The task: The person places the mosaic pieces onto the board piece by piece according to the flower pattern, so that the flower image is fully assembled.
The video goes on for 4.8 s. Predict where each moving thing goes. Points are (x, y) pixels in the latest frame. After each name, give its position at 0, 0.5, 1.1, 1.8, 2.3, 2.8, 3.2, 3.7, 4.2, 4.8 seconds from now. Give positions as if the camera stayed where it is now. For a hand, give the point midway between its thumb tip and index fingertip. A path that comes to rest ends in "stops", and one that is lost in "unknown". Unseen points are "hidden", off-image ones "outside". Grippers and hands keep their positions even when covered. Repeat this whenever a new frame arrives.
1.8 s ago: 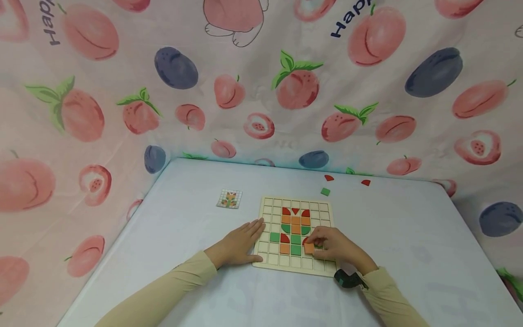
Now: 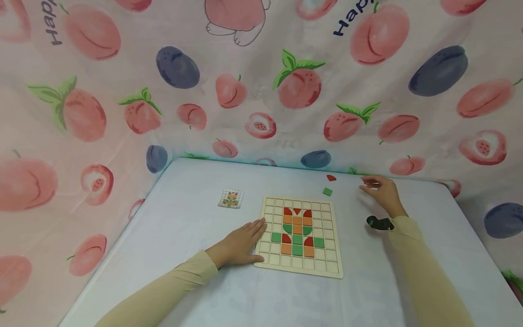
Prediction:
red quarter-circle tile: (369, 183) (368, 182) (365, 184) (360, 198) (353, 210) (339, 215) (311, 222) (287, 234) (277, 245) (276, 249)
right hand: (361, 183) (369, 183) (367, 185) (361, 200) (354, 210) (340, 216) (312, 222) (288, 235) (277, 243) (277, 247)

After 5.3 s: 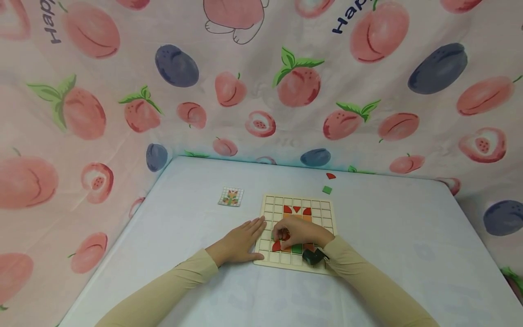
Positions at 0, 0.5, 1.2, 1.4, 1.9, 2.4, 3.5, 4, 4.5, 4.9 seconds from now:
right hand: (279, 246) (278, 246) (276, 248) (276, 248) (275, 242) (277, 243) (274, 244) (275, 242) (290, 226) (317, 190)

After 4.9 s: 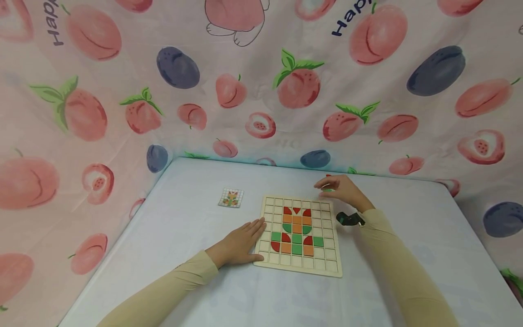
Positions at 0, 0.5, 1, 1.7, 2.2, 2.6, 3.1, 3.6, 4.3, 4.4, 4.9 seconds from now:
red quarter-circle tile: (329, 176) (329, 177) (330, 176) (339, 185) (348, 199) (349, 203) (350, 209) (350, 208) (342, 217) (337, 222) (322, 247)
right hand: (317, 191) (331, 174) (330, 178) (339, 187) (348, 202) (347, 204) (352, 209) (349, 208) (341, 219) (337, 224) (321, 248)

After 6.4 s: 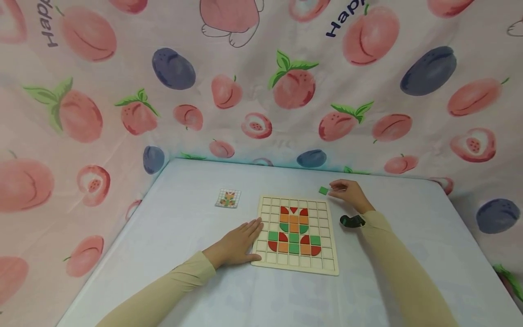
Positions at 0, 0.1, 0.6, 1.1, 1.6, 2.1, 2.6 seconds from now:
green square tile: (323, 191) (323, 191) (323, 191) (326, 195) (313, 218) (297, 249) (295, 259)
right hand: (329, 189) (328, 190) (325, 192) (328, 197) (315, 219) (300, 250) (297, 259)

